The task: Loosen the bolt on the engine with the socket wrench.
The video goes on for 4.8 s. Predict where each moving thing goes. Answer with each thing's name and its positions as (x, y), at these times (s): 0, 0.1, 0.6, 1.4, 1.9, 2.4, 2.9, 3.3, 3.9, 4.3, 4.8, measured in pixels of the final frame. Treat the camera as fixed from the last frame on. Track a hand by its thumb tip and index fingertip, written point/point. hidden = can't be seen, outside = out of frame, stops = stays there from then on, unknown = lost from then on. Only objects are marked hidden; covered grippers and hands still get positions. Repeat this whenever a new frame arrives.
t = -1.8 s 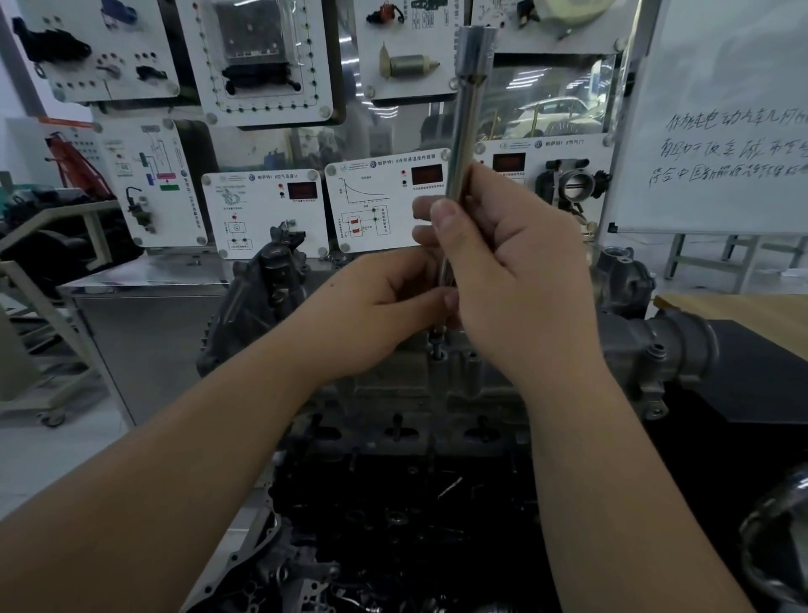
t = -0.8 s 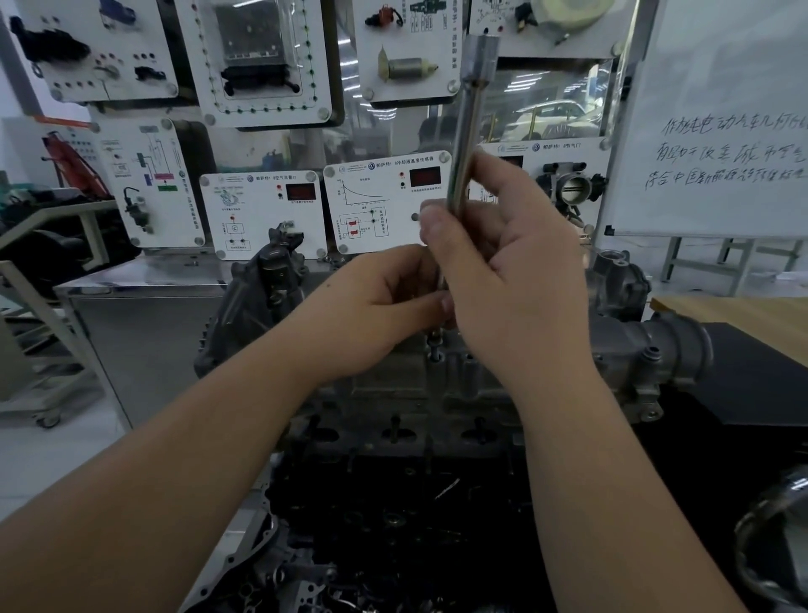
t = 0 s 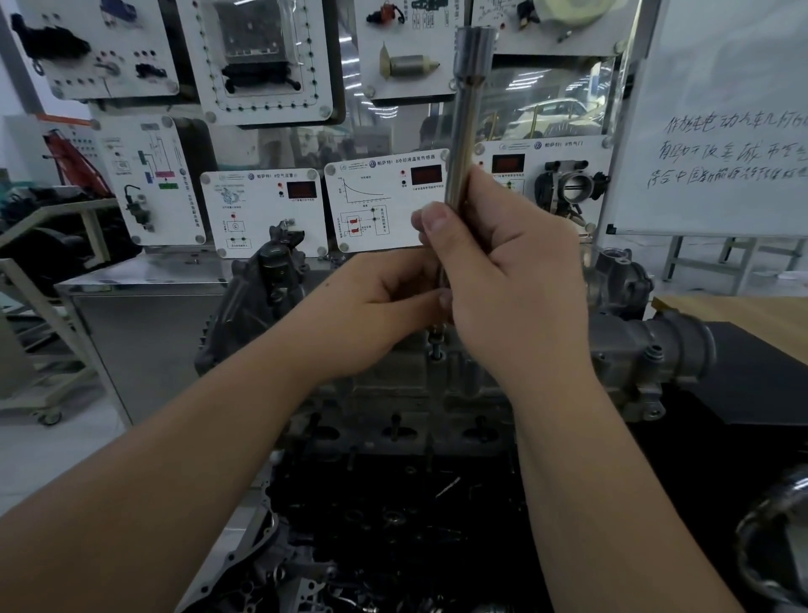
chrome socket wrench extension bar: (456, 181) (453, 182) (453, 180) (454, 180) (449, 180) (455, 180) (454, 181) (466, 181) (469, 170) (520, 184) (615, 246)
dark steel bolt: (436, 349) (435, 349) (436, 349) (437, 349) (436, 349) (436, 348) (435, 348) (436, 348) (436, 344) (440, 336) (538, 303)
left hand: (448, 286)/(449, 290) (448, 292)/(441, 288) (450, 290)/(450, 287) (449, 289)/(449, 293) (442, 287)/(453, 288) (447, 297)/(446, 299) (442, 283)/(448, 285) (445, 287)/(450, 289) (434, 356)/(435, 343) (448, 342)/(451, 337) (564, 266)/(557, 262)
right hand: (440, 204)/(427, 215) (440, 205)/(437, 163) (447, 199)/(454, 142) (451, 201)/(444, 154) (452, 198)/(454, 139) (452, 195)/(468, 128) (447, 201)/(463, 139) (466, 199)/(468, 143) (452, 203)/(438, 201) (501, 210)/(483, 214) (599, 220)/(584, 255)

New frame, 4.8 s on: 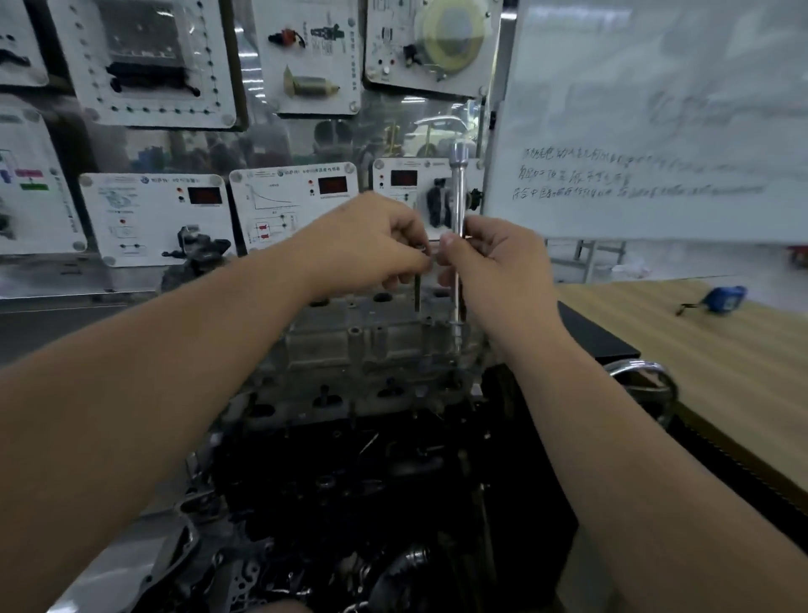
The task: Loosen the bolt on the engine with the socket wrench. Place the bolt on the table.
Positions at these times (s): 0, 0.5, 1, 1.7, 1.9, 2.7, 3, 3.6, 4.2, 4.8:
chrome socket wrench extension bar: (457, 249) (801, 380) outside outside outside (506, 229) (452, 204) (431, 226) stops
left hand: (430, 263)/(425, 260) (782, 351)/(783, 354) outside outside outside (431, 286)/(439, 265) (406, 291)/(420, 273) (431, 292)/(425, 300) (432, 290)/(419, 313) (430, 290)/(427, 293)
right hand: (448, 233)/(441, 255) (789, 359)/(770, 384) outside outside outside (498, 198)/(489, 214) (450, 168)/(438, 188) (431, 186)/(416, 206) (435, 189)/(410, 221) (427, 166)/(407, 159)

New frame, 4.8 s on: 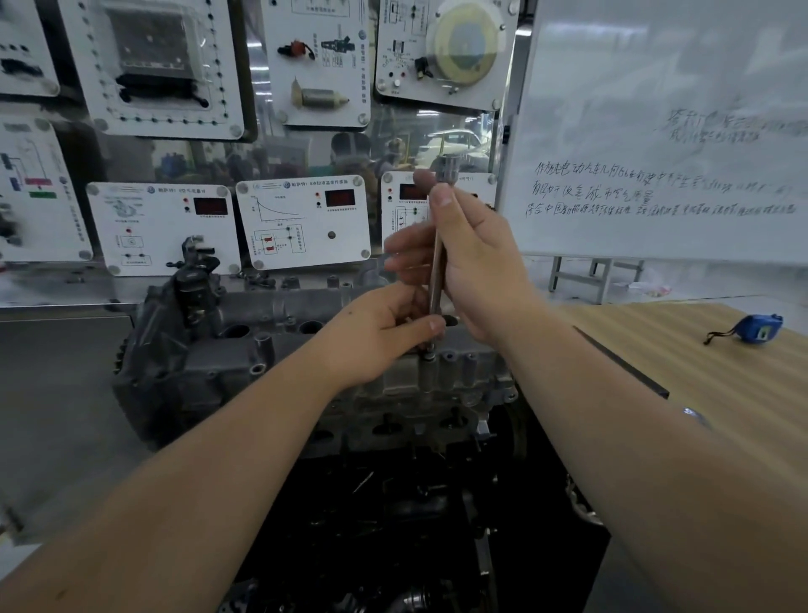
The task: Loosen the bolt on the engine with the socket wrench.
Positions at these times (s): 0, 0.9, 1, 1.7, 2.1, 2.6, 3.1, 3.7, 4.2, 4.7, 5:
left hand: (435, 320)/(432, 323) (439, 316)/(446, 322) (438, 317)/(443, 326) (443, 319)/(442, 314) (433, 313)/(441, 317) (431, 306)/(435, 311) (439, 308)/(439, 311) (435, 309)/(452, 307) stops
right hand: (433, 185)/(410, 176) (440, 225)/(426, 230) (444, 225)/(421, 223) (431, 255)/(437, 234) (440, 261)/(443, 231) (429, 252)/(417, 247) (430, 245)/(419, 248) (434, 274)/(421, 263) (437, 279)/(429, 263) (440, 287)/(433, 259) (427, 291)/(423, 268)

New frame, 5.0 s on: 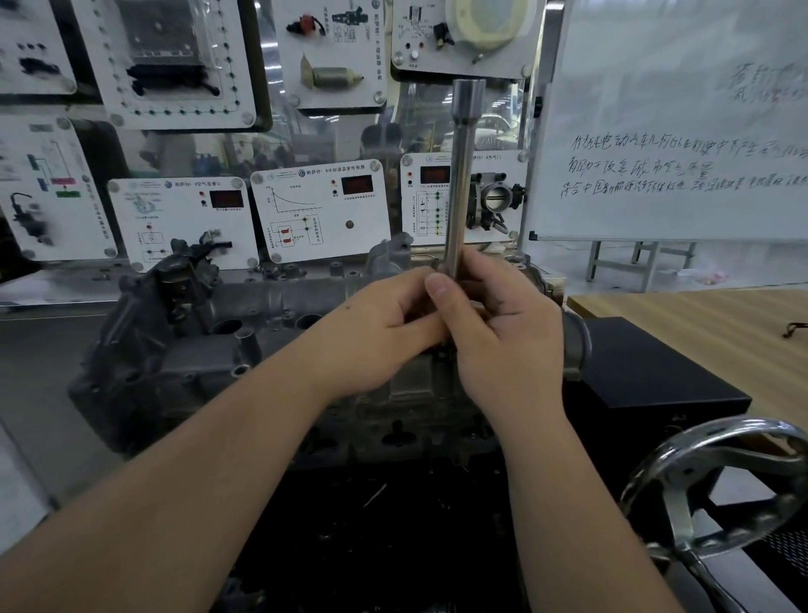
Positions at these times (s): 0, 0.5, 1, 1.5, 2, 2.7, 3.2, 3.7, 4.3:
chrome socket wrench extension bar: (457, 212) (454, 213) (469, 211) (466, 215) (464, 210) (466, 204) (469, 201) (480, 203) (468, 201)
left hand: (458, 305)/(470, 298) (457, 303)/(468, 303) (470, 298)/(492, 295) (459, 299)/(475, 304) (449, 303)/(459, 311) (458, 299)/(455, 305) (451, 297)/(460, 307) (451, 298)/(464, 308) (460, 300)/(474, 288)
right hand: (439, 275)/(435, 246) (438, 274)/(434, 248) (450, 258)/(454, 218) (464, 248)/(466, 204) (464, 240)/(465, 193) (454, 222)/(458, 187) (470, 226)/(464, 191) (468, 247)/(462, 201) (452, 256)/(453, 212)

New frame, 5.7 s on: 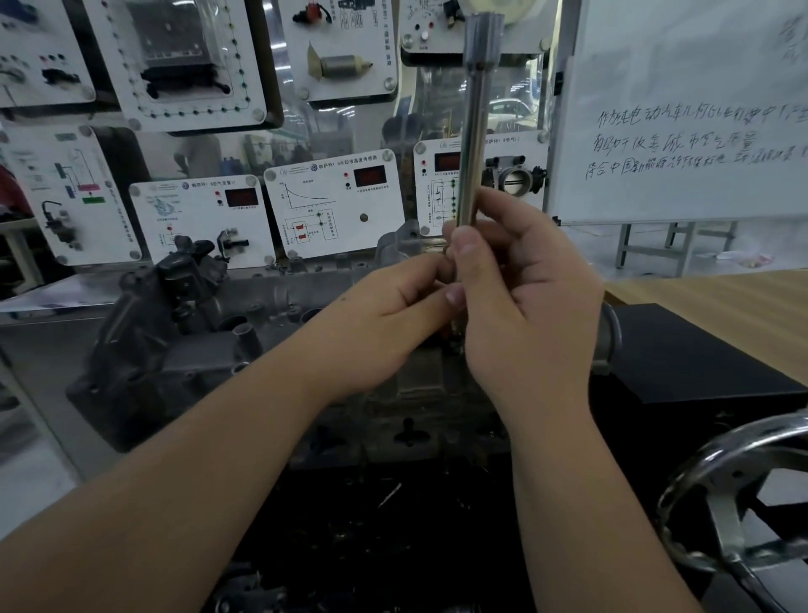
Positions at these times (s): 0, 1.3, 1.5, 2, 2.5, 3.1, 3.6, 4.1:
chrome socket wrench extension bar: (468, 174) (483, 174) (486, 175) (493, 173) (480, 170) (460, 175) (469, 172) (469, 174)
left hand: (460, 286)/(471, 293) (464, 283)/(486, 286) (465, 285)/(480, 291) (467, 287)/(489, 288) stops
right hand: (472, 229)/(477, 185) (465, 233)/(466, 194) (476, 225)/(483, 173) (476, 227)/(482, 160) (473, 237)/(471, 180) (438, 247)/(445, 207) (460, 246)/(462, 195) (461, 245)/(457, 204)

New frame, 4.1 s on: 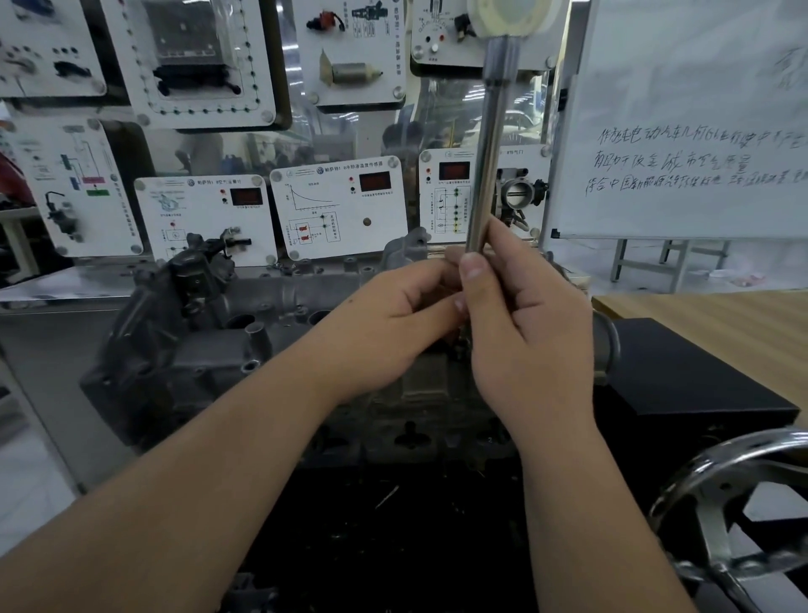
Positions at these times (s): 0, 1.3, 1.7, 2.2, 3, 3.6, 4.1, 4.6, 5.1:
left hand: (474, 291)/(496, 291) (474, 296)/(503, 304) (479, 288)/(483, 301) (471, 292)/(486, 293) (480, 295)/(488, 293) (474, 289)/(492, 291) (476, 289)/(491, 291) (480, 289)/(498, 286) (476, 282)/(487, 288)
right hand: (472, 254)/(468, 215) (450, 246)/(451, 220) (486, 241)/(504, 194) (478, 228)/(492, 178) (469, 236)/(469, 205) (480, 231)/(489, 181) (481, 232)/(486, 179) (473, 223)/(477, 176) (476, 220)/(502, 158)

